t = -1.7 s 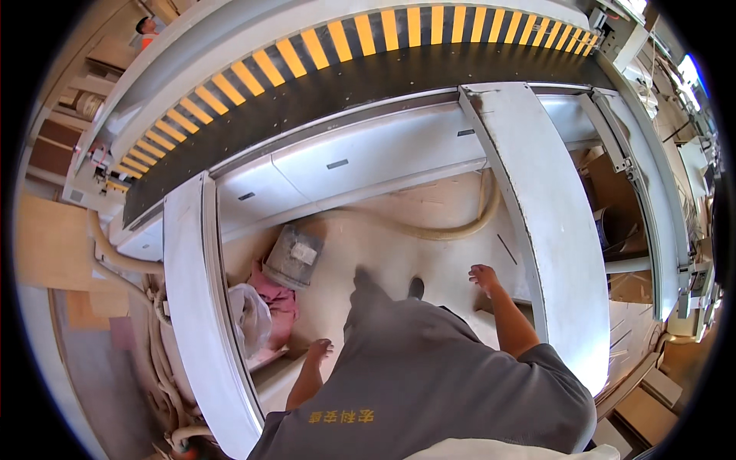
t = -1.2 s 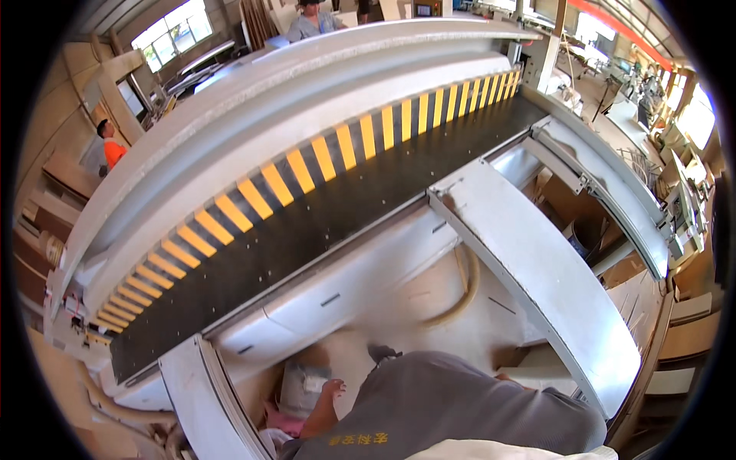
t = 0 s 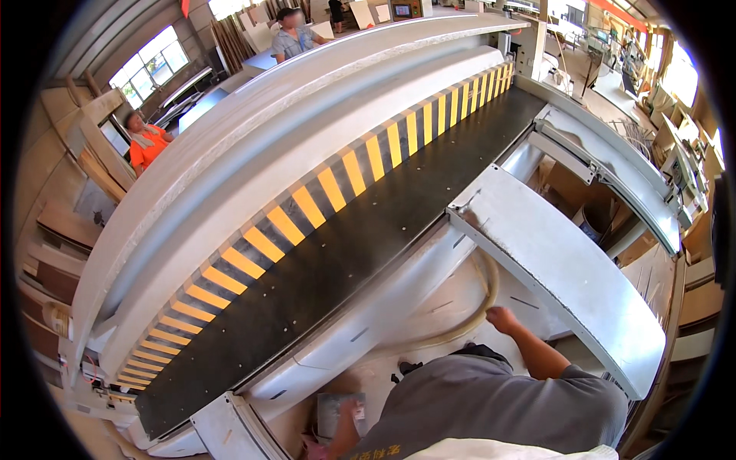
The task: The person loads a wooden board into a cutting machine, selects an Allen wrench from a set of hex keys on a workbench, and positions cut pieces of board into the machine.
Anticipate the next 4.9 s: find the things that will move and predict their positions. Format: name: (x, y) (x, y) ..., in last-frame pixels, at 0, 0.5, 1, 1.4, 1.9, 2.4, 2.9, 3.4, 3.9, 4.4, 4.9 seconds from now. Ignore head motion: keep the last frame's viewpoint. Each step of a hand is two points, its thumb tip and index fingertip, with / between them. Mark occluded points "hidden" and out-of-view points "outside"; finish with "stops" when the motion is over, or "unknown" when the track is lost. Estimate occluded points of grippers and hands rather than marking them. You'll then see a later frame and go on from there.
left hand: (363, 400)/(365, 398) (392, 393)/(395, 391) (417, 389)/(420, 387) (398, 373)/(402, 371) (401, 377)/(403, 375) (402, 377)/(406, 376) (402, 375)/(406, 374) (403, 377)/(405, 376) (399, 377)/(407, 377) (394, 373)/(403, 373) (395, 373)/(406, 372)
right hand: (486, 319)/(486, 313) (537, 273)/(547, 246) (539, 283)/(550, 246) stops

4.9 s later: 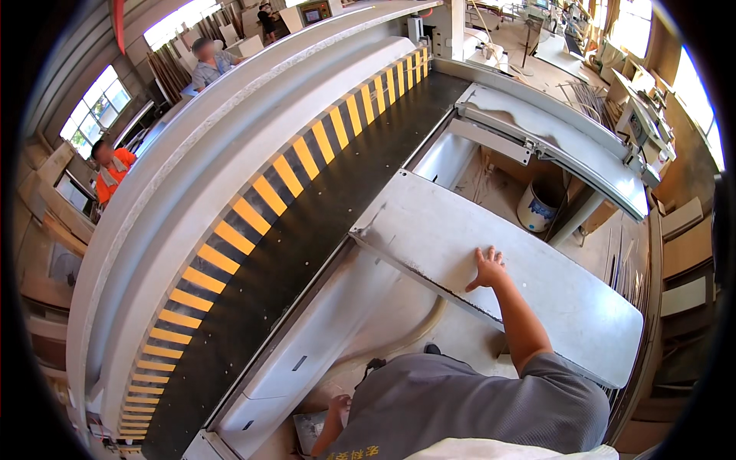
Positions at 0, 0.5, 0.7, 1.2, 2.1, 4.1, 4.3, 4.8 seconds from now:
large dark board with gold TRX print: hidden hidden hidden hidden hidden (375, 270) (384, 266) (347, 268)
left hand: (345, 393)/(356, 391) (350, 392)/(354, 392) (348, 387)/(351, 388) (293, 329)/(282, 314) (284, 285)/(274, 275) (320, 448)/(313, 445) (339, 426)/(319, 423) (307, 417)/(306, 414)

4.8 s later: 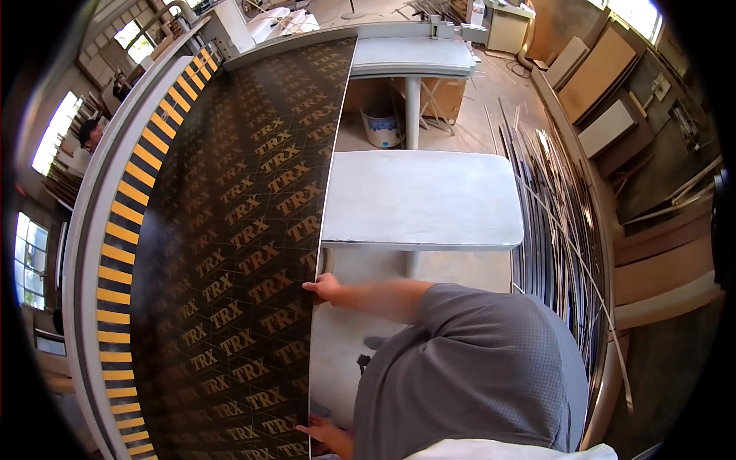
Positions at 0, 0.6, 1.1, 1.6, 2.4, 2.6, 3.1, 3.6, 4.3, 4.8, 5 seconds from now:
large dark board with gold TRX print: (230, 247) (231, 248) (215, 252) (216, 255) (220, 269) (221, 270) (224, 302) (226, 274) (234, 281) (236, 267) (232, 270)
left hand: (299, 415)/(300, 414) (297, 409)/(289, 410) (282, 420)/(288, 416) (284, 427)/(293, 419) (282, 401)/(291, 390) (287, 398)/(295, 390) (283, 393)/(293, 384) stops
right hand: (305, 280)/(308, 285) (301, 292)/(303, 296) (300, 294)/(307, 300) (301, 297)/(306, 301) (301, 298)/(305, 303) (306, 300)/(309, 306) (504, 326)/(504, 328) (528, 343)/(530, 338) (520, 333)/(524, 324) (526, 329)/(530, 317) (531, 329)/(534, 319)

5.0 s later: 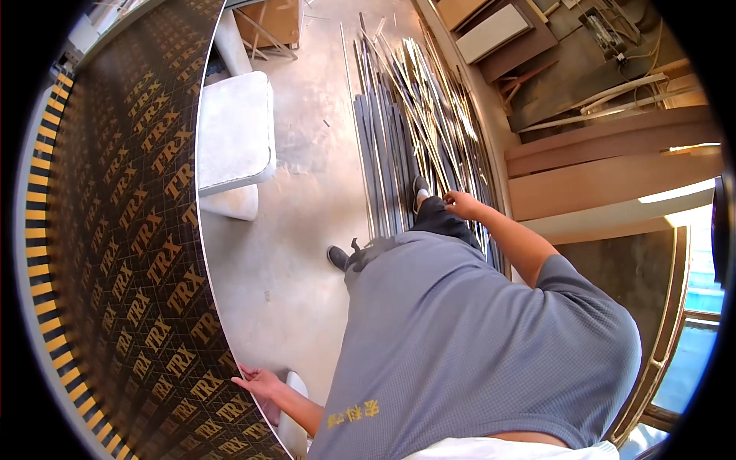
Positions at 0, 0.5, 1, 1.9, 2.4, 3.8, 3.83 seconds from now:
large dark board with gold TRX print: (124, 259) (123, 251) (119, 248) (113, 220) (116, 224) (115, 255) (115, 253)
left hand: (232, 377)/(236, 365) (234, 379)/(238, 368) (233, 379)/(233, 370) (231, 389)/(233, 381) (240, 386)/(245, 380) (277, 413)/(279, 403) (273, 413)/(274, 401)
right hand: (447, 209)/(446, 199) (445, 200)/(444, 190) (449, 197)/(449, 188) (406, 198)/(406, 194) (412, 189)/(414, 190) (195, 217)/(195, 233) (196, 217)/(196, 233)

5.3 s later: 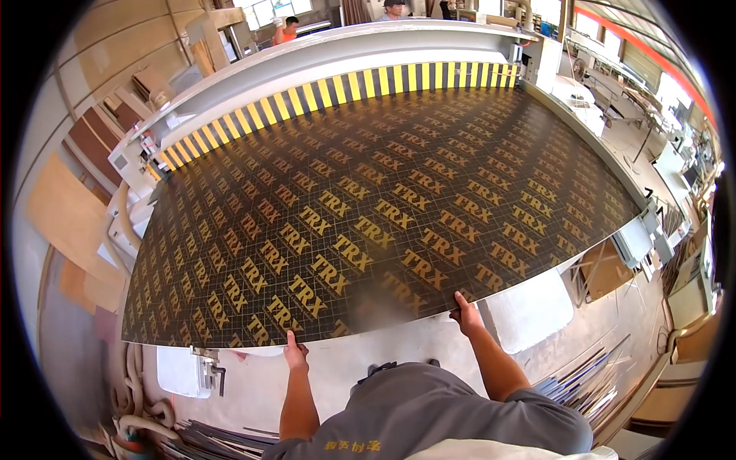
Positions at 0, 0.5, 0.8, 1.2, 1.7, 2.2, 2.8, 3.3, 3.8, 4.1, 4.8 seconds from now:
large dark board with gold TRX print: (357, 195) (360, 191) (360, 190) (359, 192) (362, 190) (365, 189) (365, 190) (345, 198) (332, 207) stops
right hand: (458, 293)/(453, 296) (458, 292)/(455, 295) (458, 292)/(456, 297) (458, 292)/(455, 295) (458, 292)/(456, 295) (455, 294)/(452, 297) (455, 295)/(452, 301) (462, 293)/(463, 304) (467, 292)/(468, 305) (469, 296)/(467, 308) (497, 291)/(482, 292)

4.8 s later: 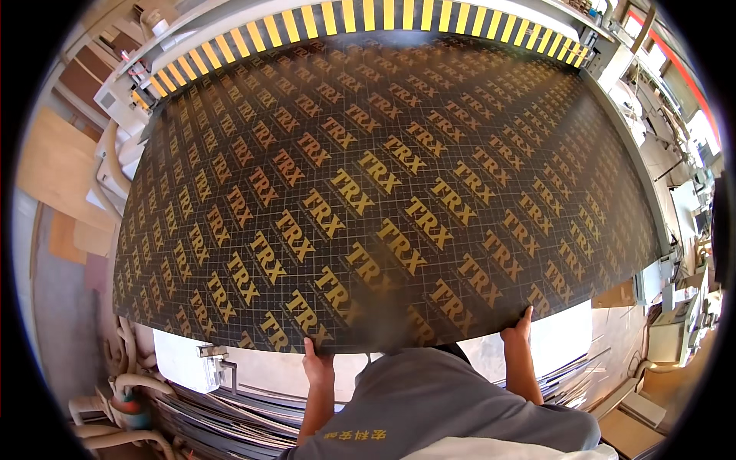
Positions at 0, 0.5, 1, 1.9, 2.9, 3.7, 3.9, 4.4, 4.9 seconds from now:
large dark board with gold TRX print: (368, 167) (403, 155) (422, 150) (435, 172) (447, 250) hidden hidden hidden hidden
left hand: (306, 338)/(318, 332) (306, 338)/(323, 342) (321, 319)/(314, 307) (349, 319)/(341, 303) (408, 312)/(406, 287) outside outside outside outside
right hand: (532, 304)/(516, 298) (522, 308)/(509, 303) (522, 306)/(532, 296) (515, 291)/(521, 284) (522, 452)/(535, 448) outside outside outside outside

